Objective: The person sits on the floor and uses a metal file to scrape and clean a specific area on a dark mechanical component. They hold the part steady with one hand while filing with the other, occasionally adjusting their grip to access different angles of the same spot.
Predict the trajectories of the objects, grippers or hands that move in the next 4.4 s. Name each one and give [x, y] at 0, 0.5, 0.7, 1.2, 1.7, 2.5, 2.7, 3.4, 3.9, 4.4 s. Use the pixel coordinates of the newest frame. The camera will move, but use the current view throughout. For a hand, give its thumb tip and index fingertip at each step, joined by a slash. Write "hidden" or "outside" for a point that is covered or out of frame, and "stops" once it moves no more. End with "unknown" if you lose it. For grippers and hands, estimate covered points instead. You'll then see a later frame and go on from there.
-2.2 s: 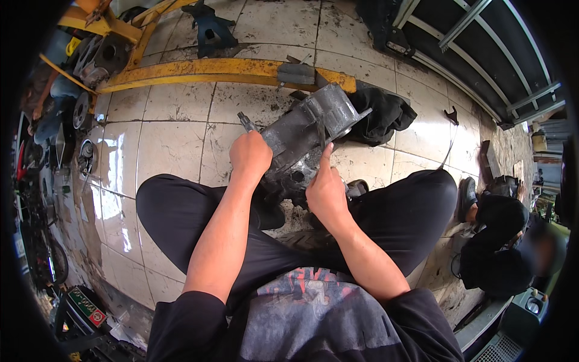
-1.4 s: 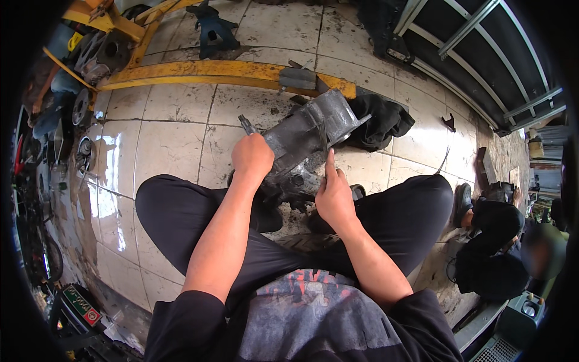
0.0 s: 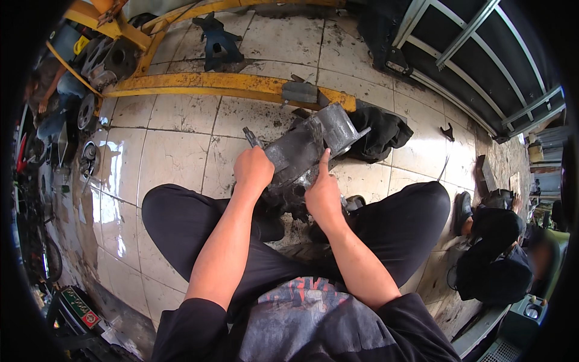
flat metal scraper: [319, 154] [319, 145] [322, 139] [313, 148] [309, 163] [324, 168] [325, 155] [334, 191] [328, 188] [326, 190]
left hand: [261, 159]/[259, 157] [264, 158]/[262, 158] [263, 156]/[261, 156] [248, 156]/[257, 148] [244, 161]/[254, 151] [259, 162]/[255, 155] [259, 161]/[254, 155] [259, 162]/[254, 155] stops
right hand: [315, 176]/[331, 145] [322, 168]/[328, 137] [325, 154]/[328, 125] [314, 160]/[313, 135] [315, 174]/[313, 156] [335, 174]/[333, 165] [339, 158]/[334, 154] [334, 204]/[338, 188] [330, 197]/[333, 183] [327, 198]/[327, 184]

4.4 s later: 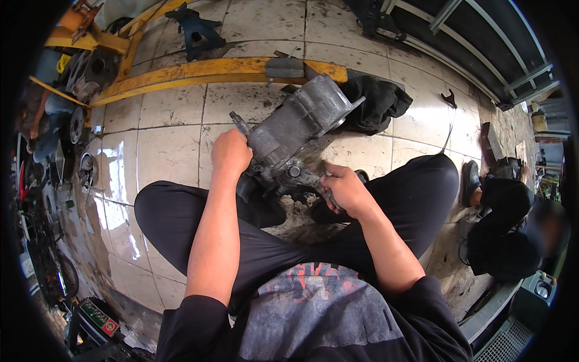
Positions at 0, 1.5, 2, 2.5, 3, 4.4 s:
flat metal scraper: [322, 170] [306, 170] [307, 164] [291, 173] [302, 156] [313, 139]
right hand: [324, 179]/[323, 163] [317, 183]/[321, 162] [318, 177]/[317, 157] [307, 179]/[301, 157] [319, 171]/[312, 153] [334, 140]/[323, 136]

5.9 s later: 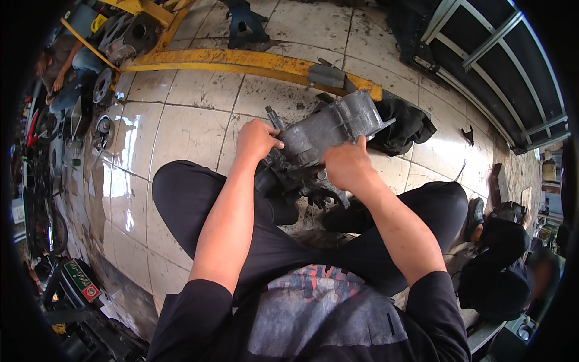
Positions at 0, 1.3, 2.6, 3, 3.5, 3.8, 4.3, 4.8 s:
flat metal scraper: [313, 167] [316, 164] [310, 192] [309, 193] [306, 196] [301, 197] [315, 193] [304, 203]
right hand: [337, 167]/[332, 165] [333, 170]/[330, 168] [321, 199]/[327, 203] [320, 202]/[324, 206] [317, 209]/[315, 204] [319, 214]/[316, 205] [332, 218]/[323, 197] [317, 226]/[312, 200]

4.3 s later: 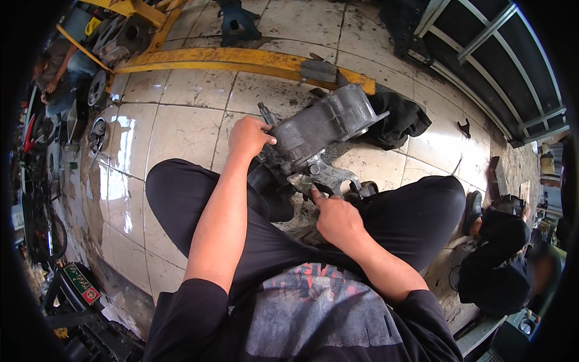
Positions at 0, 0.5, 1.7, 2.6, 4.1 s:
flat metal scraper: [308, 188] [298, 198] [313, 196] [309, 195] [322, 183]
right hand: [326, 213]/[317, 192] [311, 222]/[306, 196] [314, 209]/[312, 192] [312, 207]/[309, 195] [339, 195]/[341, 194]

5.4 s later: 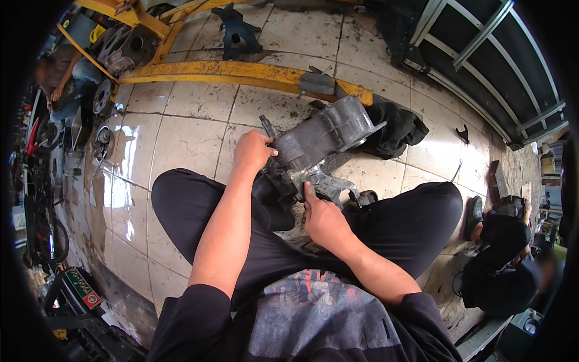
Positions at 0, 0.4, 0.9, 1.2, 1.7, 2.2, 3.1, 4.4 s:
flat metal scraper: [302, 185] [303, 190] [302, 193] [292, 203] [294, 198] stops
right hand: [309, 206]/[310, 187] [306, 209]/[306, 191] [304, 211]/[306, 193] [300, 215]/[302, 197] [298, 216]/[297, 200] [302, 217]/[303, 200] [310, 218]/[306, 199] [301, 219]/[299, 198]

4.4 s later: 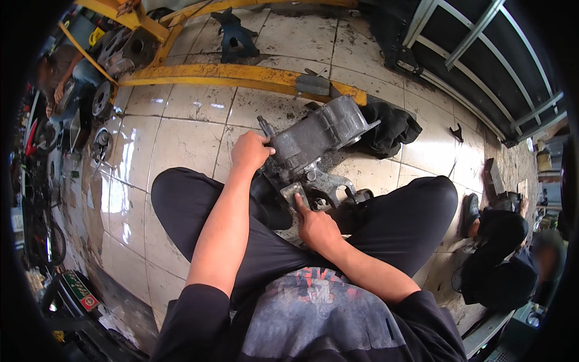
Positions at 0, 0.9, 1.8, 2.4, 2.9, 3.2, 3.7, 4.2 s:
flat metal scraper: [294, 197] [295, 194] [296, 183] [294, 195] [292, 190] [290, 191] [310, 198] [310, 206]
right hand: [299, 216]/[297, 196] [306, 218]/[304, 194] [304, 214]/[305, 183] [298, 216]/[300, 195] [296, 209]/[298, 188] [296, 212]/[296, 191] [314, 208]/[319, 202] [311, 211]/[315, 208]

